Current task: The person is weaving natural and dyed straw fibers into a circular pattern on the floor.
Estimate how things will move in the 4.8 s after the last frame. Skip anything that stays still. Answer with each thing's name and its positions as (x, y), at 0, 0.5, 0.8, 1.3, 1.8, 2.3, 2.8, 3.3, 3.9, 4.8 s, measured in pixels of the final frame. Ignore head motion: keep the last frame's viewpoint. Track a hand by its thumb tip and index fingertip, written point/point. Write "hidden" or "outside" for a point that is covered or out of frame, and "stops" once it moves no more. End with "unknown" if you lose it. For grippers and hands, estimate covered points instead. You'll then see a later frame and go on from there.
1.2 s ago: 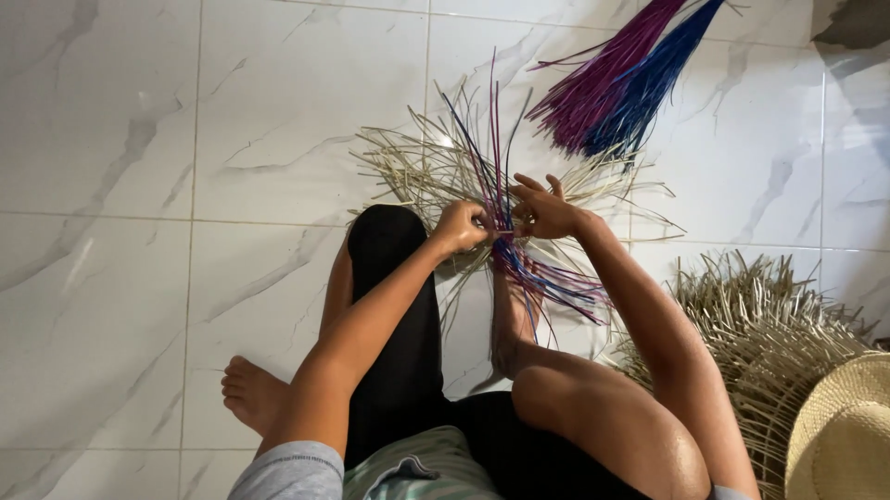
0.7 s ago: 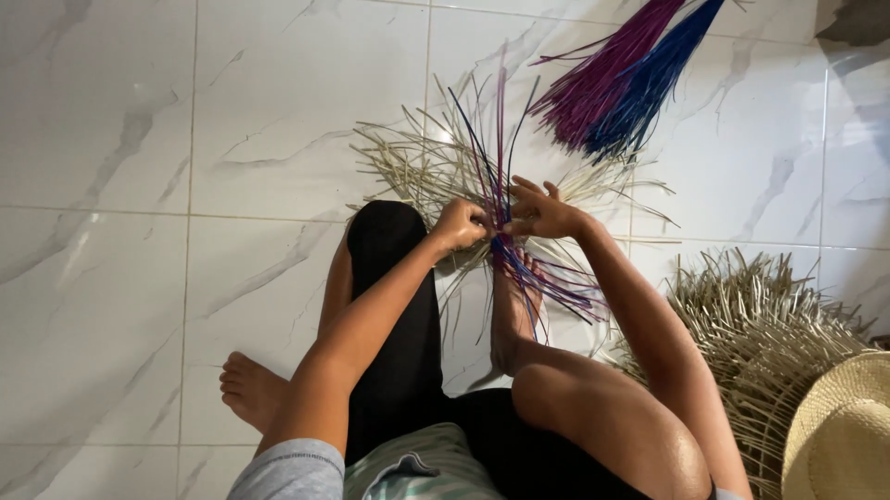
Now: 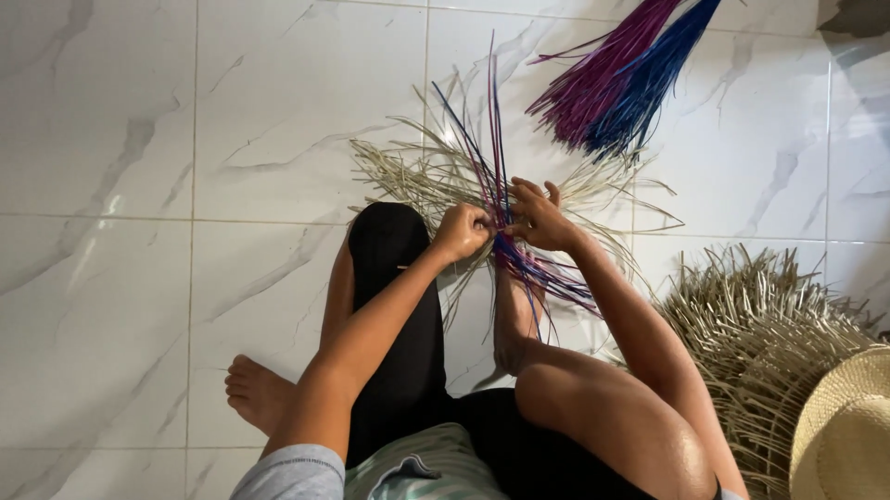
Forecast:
right hand: (503, 238)/(507, 218) (507, 236)/(510, 219) (513, 228)/(517, 212) (514, 229)/(512, 211) (511, 231)/(513, 215) (515, 232)/(516, 216) (515, 233)/(525, 221) (514, 228)/(523, 209) (496, 207)/(500, 203) (514, 256)/(505, 251)

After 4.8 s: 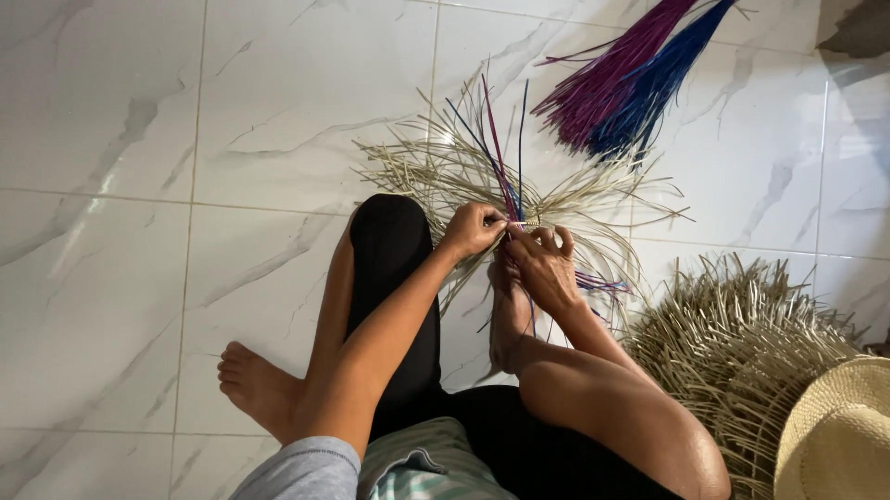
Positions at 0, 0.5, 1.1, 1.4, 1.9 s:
right hand: (518, 256)/(510, 251) (519, 262)/(507, 254) (522, 238)/(527, 239) (519, 243)/(521, 242) (521, 216)/(516, 208)

